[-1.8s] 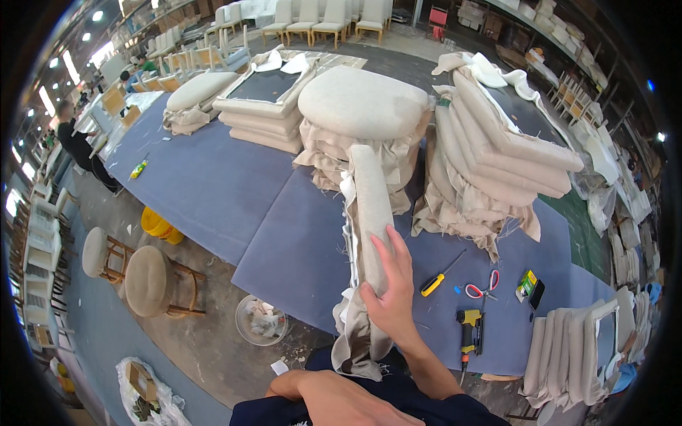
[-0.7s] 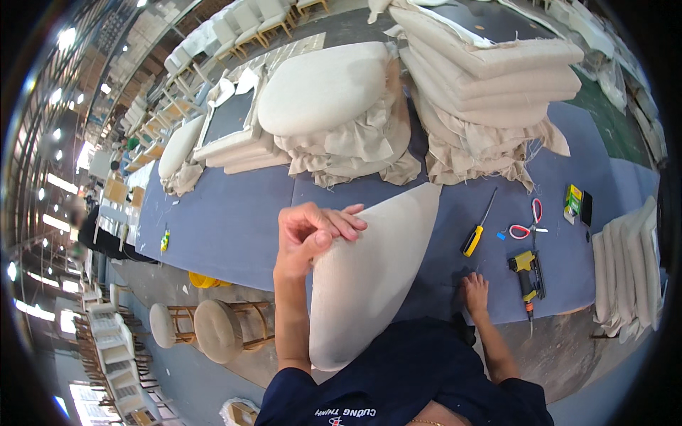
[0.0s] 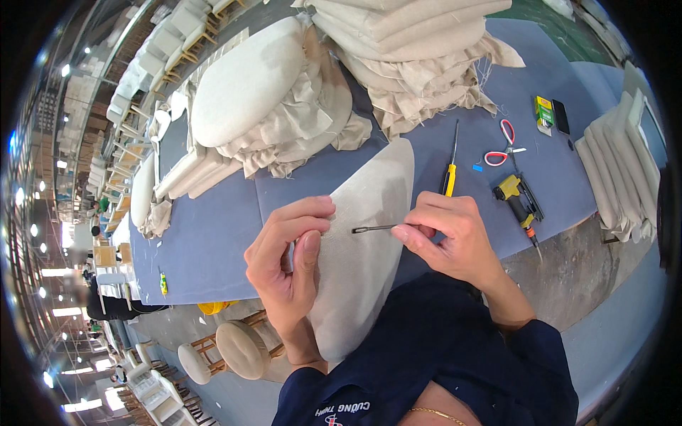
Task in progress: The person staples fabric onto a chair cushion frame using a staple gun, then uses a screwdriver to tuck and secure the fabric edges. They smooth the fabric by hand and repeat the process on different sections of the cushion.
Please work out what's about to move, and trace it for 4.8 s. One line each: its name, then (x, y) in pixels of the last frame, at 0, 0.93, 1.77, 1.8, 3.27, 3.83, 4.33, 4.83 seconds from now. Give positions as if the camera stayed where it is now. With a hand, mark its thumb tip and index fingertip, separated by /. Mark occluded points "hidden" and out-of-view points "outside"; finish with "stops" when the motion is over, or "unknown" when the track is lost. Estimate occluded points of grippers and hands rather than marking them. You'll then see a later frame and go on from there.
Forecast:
beige upholstered seat cushion: (360, 250) (358, 269) (343, 307) (342, 307) (353, 312) (318, 282) (325, 280) (325, 312)
long thin metal needle tool: (390, 227) (453, 260) hidden hidden (430, 214) (396, 241) (377, 241) (379, 229)
left hand: (315, 225)/(322, 220) (331, 218)/(340, 217) (337, 185)/(336, 187) (336, 183)/(335, 185) (345, 177)/(338, 182) (261, 199)/(278, 203) (266, 197)/(280, 198) (306, 198)/(295, 199)
right hand: (399, 228)/(411, 227) (408, 247)/(391, 240) (397, 180)/(385, 162) (395, 181)/(384, 161) (390, 171)/(383, 162) (337, 223)/(329, 214) (321, 229)/(318, 221) (341, 200)/(349, 203)

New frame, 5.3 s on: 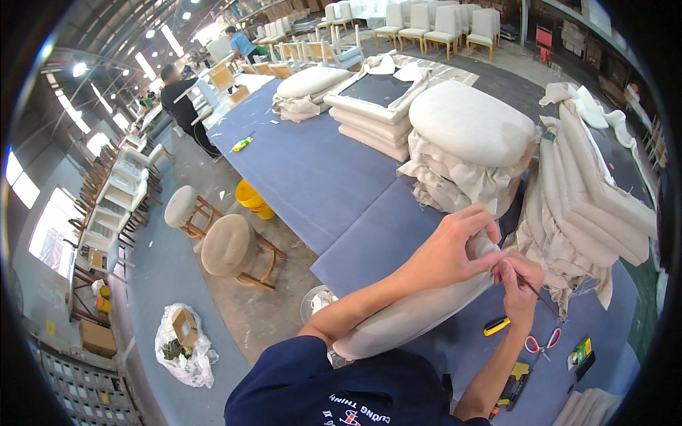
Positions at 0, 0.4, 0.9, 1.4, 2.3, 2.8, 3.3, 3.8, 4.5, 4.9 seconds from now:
beige upholstered seat cushion: (416, 311) (425, 309) (428, 289) (443, 298) (464, 337) (477, 322) (514, 306) (508, 298) (480, 331) (481, 342)
long thin metal needle tool: (532, 289) (507, 303) (509, 336) (503, 352) (569, 317) hidden hidden hidden hidden hidden
yellow and black staple gun: (513, 387) (513, 387) (513, 387) (513, 387) (513, 387) (513, 387) (513, 387) (514, 383) (531, 393) (569, 380)
left hand: (496, 257)/(488, 241) (503, 257)/(500, 239) (505, 218)/(499, 226) (531, 229)/(526, 237) (552, 305)/(556, 239) (565, 279)/(578, 251) (541, 296)/(562, 271) (528, 303)/(563, 270) (532, 332)/(574, 292) (528, 345)/(573, 307)
right hand: (502, 262)/(498, 274) (505, 261)/(506, 261) (509, 307)/(504, 299) (501, 324)/(495, 324) (565, 270)/(561, 260) (552, 272)/(572, 252) (518, 326)/(530, 315) (504, 373)/(525, 362) (530, 387)/(535, 388) (547, 390)/(559, 380)

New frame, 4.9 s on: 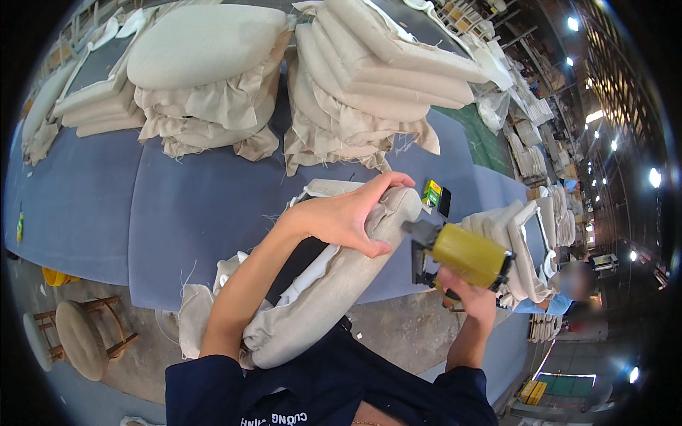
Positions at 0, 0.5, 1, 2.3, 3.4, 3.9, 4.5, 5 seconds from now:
beige upholstered seat cushion: (325, 279) (321, 286) (305, 288) (204, 293) (228, 264) (238, 262) (250, 275) (245, 274)
long thin metal needle tool: hidden hidden hidden hidden hidden (292, 229) (265, 223) (311, 223)
yellow and black staple gun: (460, 258) (447, 269) (453, 262) (387, 265) stops
left hand: (383, 251)/(412, 184) (385, 253)/(416, 190) (359, 259)/(397, 177) (162, 250)/(135, 213) (198, 145)/(193, 180) (212, 158)/(210, 186) (241, 166)/(237, 188) (245, 166)/(241, 186)
right hand: (440, 274)/(444, 255) (426, 289)/(435, 271) (436, 274)/(439, 254) (307, 252)/(305, 252) (330, 195)/(313, 194) (273, 229)/(281, 230) (272, 231)/(279, 232) (264, 223)/(263, 226)

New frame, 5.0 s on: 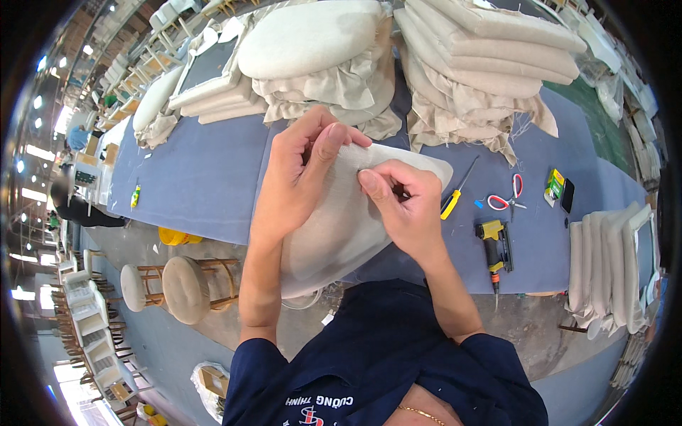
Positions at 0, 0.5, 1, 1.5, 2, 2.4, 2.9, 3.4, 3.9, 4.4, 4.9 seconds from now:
beige upholstered seat cushion: (339, 218) (347, 216) (354, 222) (357, 222) (355, 224) (352, 228) (356, 234) (360, 234) (357, 233) (358, 225) (329, 211)
long thin metal needle tool: (401, 175) (448, 175) (448, 170) (453, 168) (455, 172) (447, 181) (449, 188) (461, 183) (457, 184) (494, 178) (407, 150)
left hand: (341, 125)/(342, 145) (361, 150)/(350, 145) (362, 188)/(355, 155) (367, 191)/(360, 153) (367, 191)/(364, 154) (369, 193)/(365, 157) (374, 199)/(369, 164) (378, 199)/(371, 166) (376, 197)/(367, 164) (373, 184)/(363, 162) (332, 119)/(331, 126)
right hand: (364, 177)/(366, 183) (487, 162)/(477, 151) (457, 156)/(481, 159) (432, 156)/(439, 149) (443, 159)/(443, 150) (439, 172)/(436, 164) (446, 182)/(435, 170) (454, 176)/(438, 164) (446, 176)/(432, 168) (464, 167)/(450, 157) (401, 155)/(389, 162)

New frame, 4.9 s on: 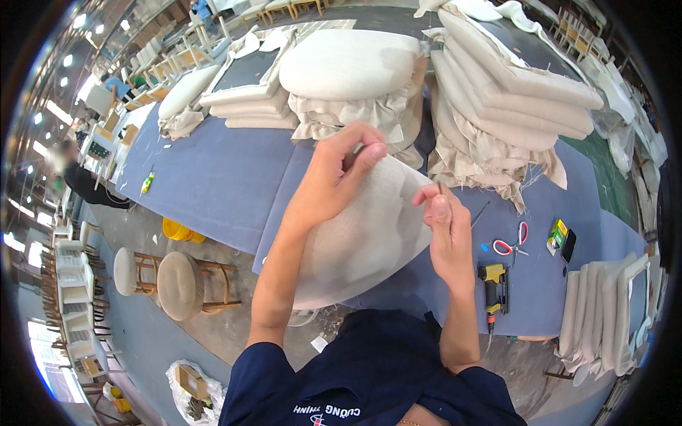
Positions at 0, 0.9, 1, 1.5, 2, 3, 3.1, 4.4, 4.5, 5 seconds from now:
beige upholstered seat cushion: (360, 234) (363, 242) (364, 243) (367, 232) (370, 247) (354, 257) stops
long thin metal needle tool: (440, 190) (401, 192) (401, 194) hidden hidden hidden hidden hidden hidden hidden
left hand: (381, 152)/(377, 157) (379, 160)/(375, 164) (381, 163)/(377, 167) (358, 242)/(328, 199) (333, 308)/(298, 276) (378, 262)/(369, 236) (378, 260)/(371, 234) (388, 259)/(386, 233) stops
right hand: (437, 194)/(421, 198) (404, 196)/(421, 215) (402, 197)/(418, 217) (473, 205)/(466, 214) (464, 215)/(462, 207) (437, 287)/(439, 279) (436, 283)/(439, 274) (333, 174)/(345, 179) (331, 172)/(343, 177) (408, 228)/(408, 220)

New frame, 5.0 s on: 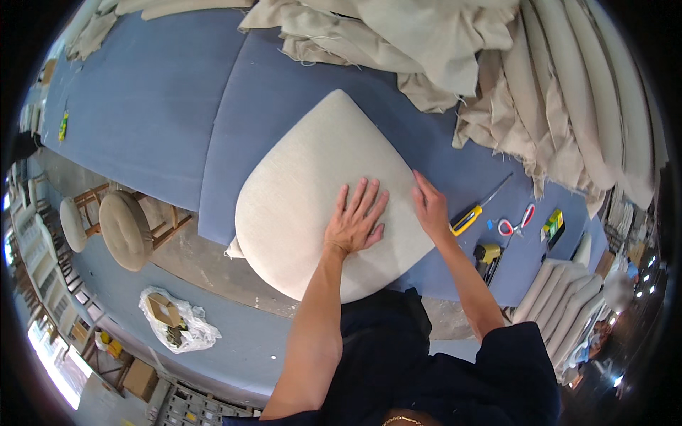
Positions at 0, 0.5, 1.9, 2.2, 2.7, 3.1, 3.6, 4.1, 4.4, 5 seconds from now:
beige upholstered seat cushion: (328, 202) (328, 202) (328, 202) (328, 202) (328, 202) (328, 202) (328, 202) (328, 201) (320, 201) (364, 296)
yellow-handled screwdriver: (475, 212) (475, 212) (487, 229) (468, 188) (396, 83) (397, 78) (452, 159) (464, 192) stops
left hand: (381, 227)/(385, 193) (376, 217)/(378, 184) (324, 186)/(299, 156) (325, 197)/(311, 165) (328, 199)/(320, 166) (328, 196)/(319, 163) (332, 188)/(321, 156) (287, 270)/(287, 263) (281, 299)/(263, 287) (376, 356)/(333, 380)
right hand: (415, 188)/(416, 173) (468, 225)/(477, 215) (477, 217)/(473, 215) (453, 179)/(449, 170) (397, 76)/(395, 76) (403, 70)/(405, 70) (448, 153)/(455, 137) (415, 183)/(418, 175) (413, 166)/(414, 165) (378, 237)/(378, 245)

